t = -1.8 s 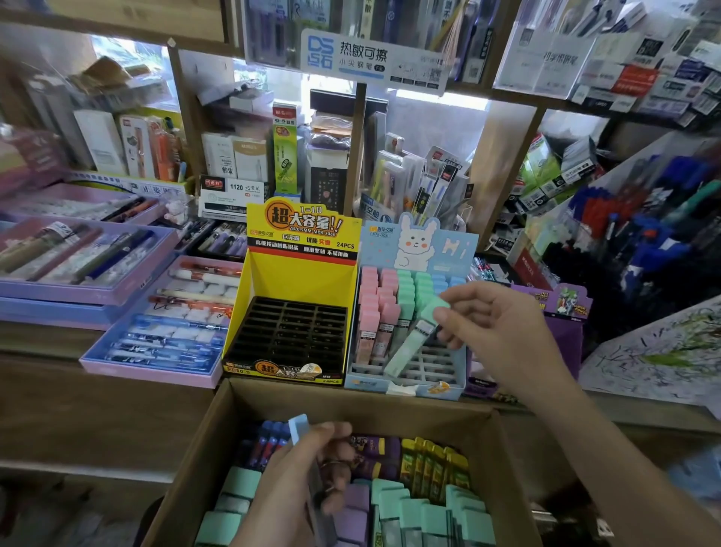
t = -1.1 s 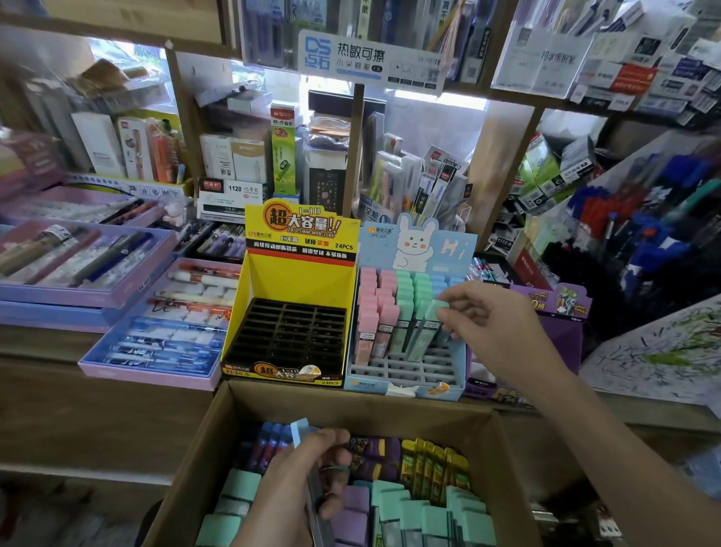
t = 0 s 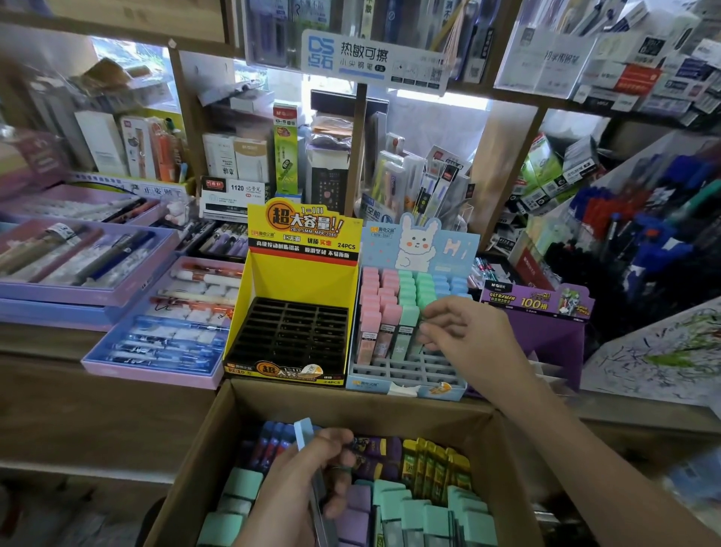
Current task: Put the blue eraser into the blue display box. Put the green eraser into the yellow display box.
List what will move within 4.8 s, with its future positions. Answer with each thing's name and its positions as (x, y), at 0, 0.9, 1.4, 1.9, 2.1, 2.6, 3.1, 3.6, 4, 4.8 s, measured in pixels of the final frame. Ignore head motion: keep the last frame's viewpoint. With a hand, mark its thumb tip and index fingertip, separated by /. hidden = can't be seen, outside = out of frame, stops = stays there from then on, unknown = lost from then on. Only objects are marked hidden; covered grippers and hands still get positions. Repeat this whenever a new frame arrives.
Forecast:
slim blue-capped case: (315, 479) (343, 457) (409, 381) (467, 319) (461, 318) (454, 321) (449, 325) (455, 317) stops
left hand: (334, 445)/(350, 449) (368, 465)/(380, 438) (359, 474)/(355, 455) (307, 483)/(297, 444) (300, 476)/(299, 443) (311, 491)/(302, 462) (307, 495)/(297, 464) (278, 518)/(276, 473) outside/(294, 523) outside/(419, 523)
right hand: (424, 328)/(421, 316) (343, 420)/(346, 428) (433, 350)/(423, 342) (490, 297)/(485, 293) (483, 297)/(477, 293) (469, 298)/(461, 295) (454, 301)/(443, 295) (420, 381)/(412, 366) (423, 517)/(410, 494) outside/(447, 510)

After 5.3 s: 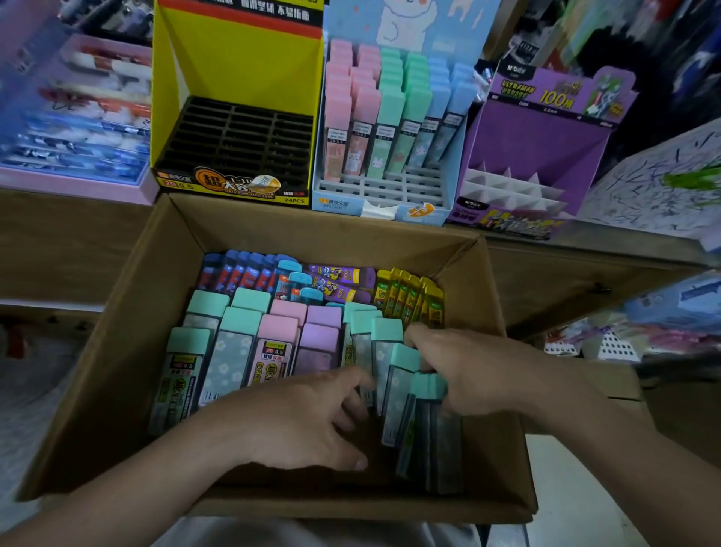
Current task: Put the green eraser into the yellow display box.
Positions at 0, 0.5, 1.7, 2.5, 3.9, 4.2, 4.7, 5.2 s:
wide green-capped case: (446, 440) (447, 437) (302, 312) outside outside outside outside outside
wide green-capped case: hidden (430, 432) (284, 266) outside outside outside outside outside
wide green-capped case: hidden (421, 432) (295, 285) (26, 172) (38, 193) (40, 193) (29, 189) (63, 210)
wide green-capped case: hidden (409, 430) (281, 283) outside (7, 197) (8, 199) outside (11, 203)
left hand: (369, 465)/(383, 383) (367, 473)/(385, 403) (328, 329)/(334, 324) (78, 183)/(127, 191) (86, 197)/(141, 217) (83, 196)/(137, 213) (102, 185)/(114, 189) (52, 189)/(142, 221)
right hand: (444, 412)/(401, 342) (444, 415)/(406, 378) (345, 288)/(336, 253) (265, 100)/(263, 106) (208, 47)/(219, 76) (182, 69)/(179, 85) (113, 181)/(123, 179) (182, 53)/(183, 48)

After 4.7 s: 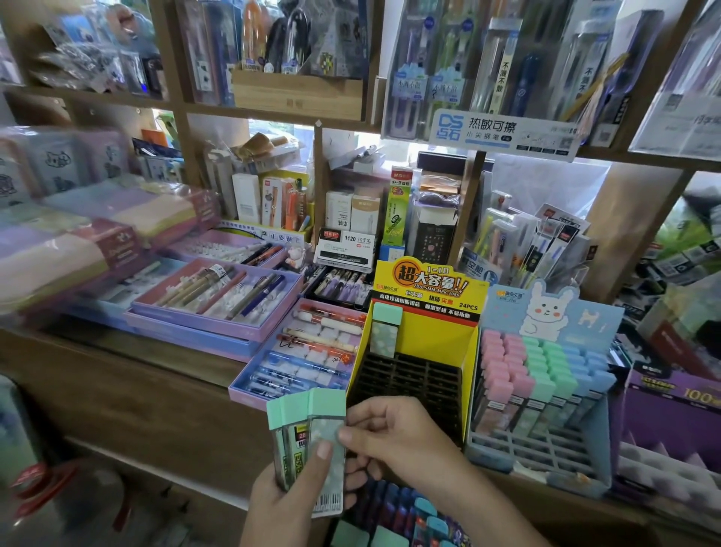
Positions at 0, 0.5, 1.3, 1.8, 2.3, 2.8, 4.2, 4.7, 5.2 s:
wide green-capped case: (327, 451) (381, 352) (381, 337) (382, 338) (387, 323) stops
wide green-capped case: (297, 440) (305, 453) (308, 453) (315, 454) (326, 452) (355, 398) (380, 345) (384, 335) (384, 335)
wide green-capped case: (278, 442) (279, 445) (281, 445) (285, 443) (293, 443) (302, 452) (306, 455) (318, 457) (339, 432)
left hand: (346, 447)/(338, 438) (315, 445)/(342, 461) (320, 442)/(342, 462) (324, 444)/(344, 465) (335, 440)/(346, 458) (319, 443)/(346, 456) (317, 441)/(332, 450) (321, 446)/(335, 440) (340, 442)/(356, 450)
right hand: (337, 432)/(339, 427) (398, 349)/(400, 347) (393, 338)/(398, 335) (393, 343)/(402, 342) (345, 415)/(344, 415) (370, 389)/(371, 387) (389, 345)/(393, 356) (361, 403)/(355, 409) (356, 420)/(354, 424)

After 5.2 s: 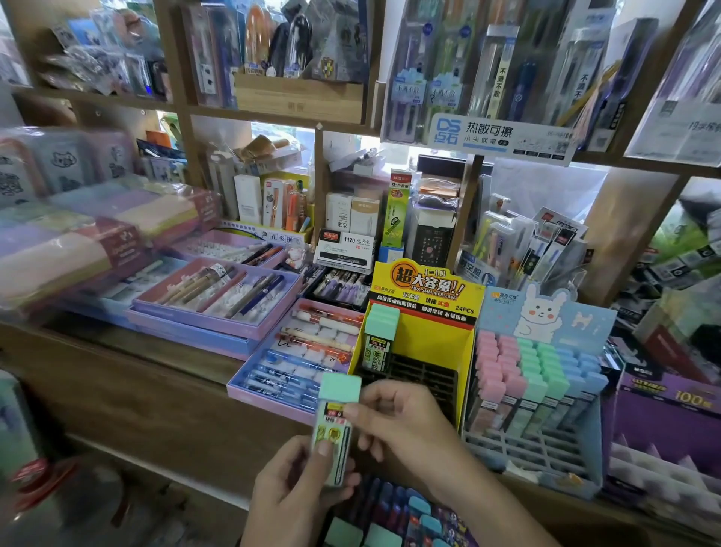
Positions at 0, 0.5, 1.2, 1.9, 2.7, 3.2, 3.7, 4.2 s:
wide green-capped case: (333, 429) (384, 340) (374, 348) (373, 353) (372, 347) stops
left hand: (334, 438)/(350, 446) (320, 450)/(328, 452) (322, 452)/(331, 453) (323, 456)/(332, 456) outside/(415, 514) outside/(420, 518) outside/(425, 533) outside
right hand: (351, 417)/(349, 420) (395, 339)/(396, 333) (382, 343)/(380, 336) (388, 353)/(390, 361) outside outside outside outside

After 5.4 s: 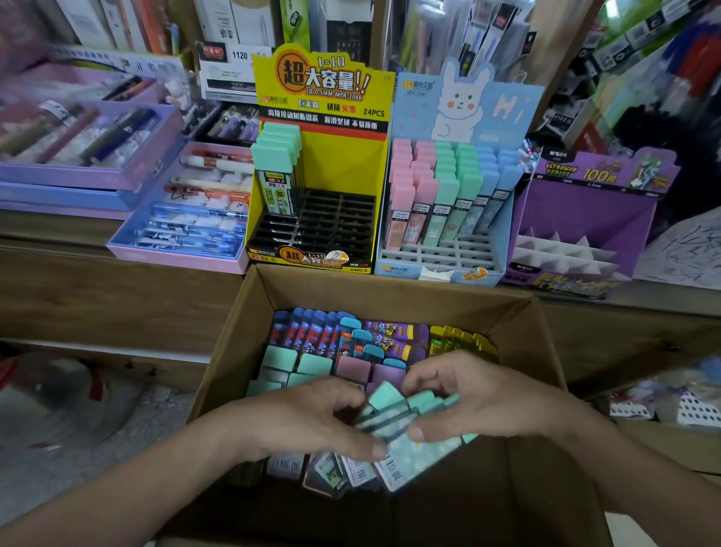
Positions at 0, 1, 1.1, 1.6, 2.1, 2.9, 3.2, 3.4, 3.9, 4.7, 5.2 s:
wide green-capped case: (420, 449) (262, 218) (251, 190) (196, 122) (185, 131) (92, 53) stops
wide green-capped case: (394, 429) (235, 273) (205, 261) (184, 261) (181, 258) (184, 260) (186, 258) (191, 259) (225, 156) (225, 162) (224, 169)
wide green-capped case: (380, 421) (223, 267) (193, 260) (175, 254) (180, 250) (189, 251) (193, 251) (196, 250) (216, 288) stops
wide green-capped case: (351, 434) (201, 285) (174, 282) (164, 283) (165, 278) (176, 277) (180, 278) (180, 277) (174, 280) stops
left hand: (390, 452)/(387, 440) (257, 288)/(263, 280) (229, 273)/(246, 269) (190, 264)/(241, 269) (189, 263)/(246, 268) (196, 266)/(256, 266) (194, 263)/(262, 279) (198, 265)/(263, 279) (200, 270)/(257, 276) stops
right hand: (406, 433)/(397, 409) (346, 215)/(339, 209) (339, 195)/(339, 189) (290, 161)/(282, 143) (280, 170)/(281, 162) (245, 209)/(248, 217) (232, 237)/(238, 242) (237, 241)/(248, 242) (283, 159)/(289, 155) (277, 175)/(276, 167) (278, 183)/(274, 177)

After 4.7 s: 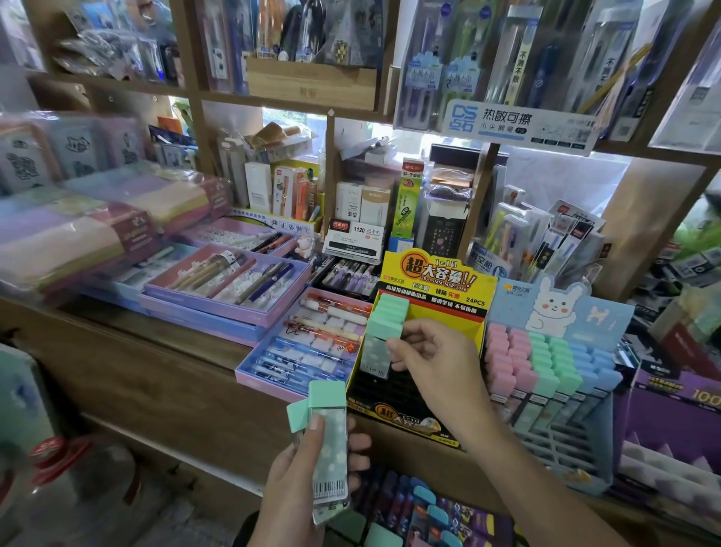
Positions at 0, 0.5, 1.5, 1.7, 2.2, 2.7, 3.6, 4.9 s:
wide green-capped case: (329, 441) (329, 440) (339, 445) (344, 438) (382, 352) (371, 364) (383, 356) (383, 356)
wide green-capped case: (301, 429) (301, 428) (309, 445) (311, 446) (320, 461) (321, 462) (337, 460) (372, 367)
left hand: (324, 422)/(357, 429) (324, 426)/(358, 430) (337, 428)/(354, 425) (328, 420)/(352, 422) (320, 421)/(351, 437) (323, 421)/(353, 438) (338, 432)/(350, 421) (355, 362)/(355, 344)
right hand: (392, 343)/(392, 336) (390, 348)/(389, 344) (346, 399)/(349, 408) (355, 395)/(359, 405) (397, 344)/(400, 341) (381, 360)/(383, 354) (434, 458)/(429, 460) (466, 541)/(462, 525)

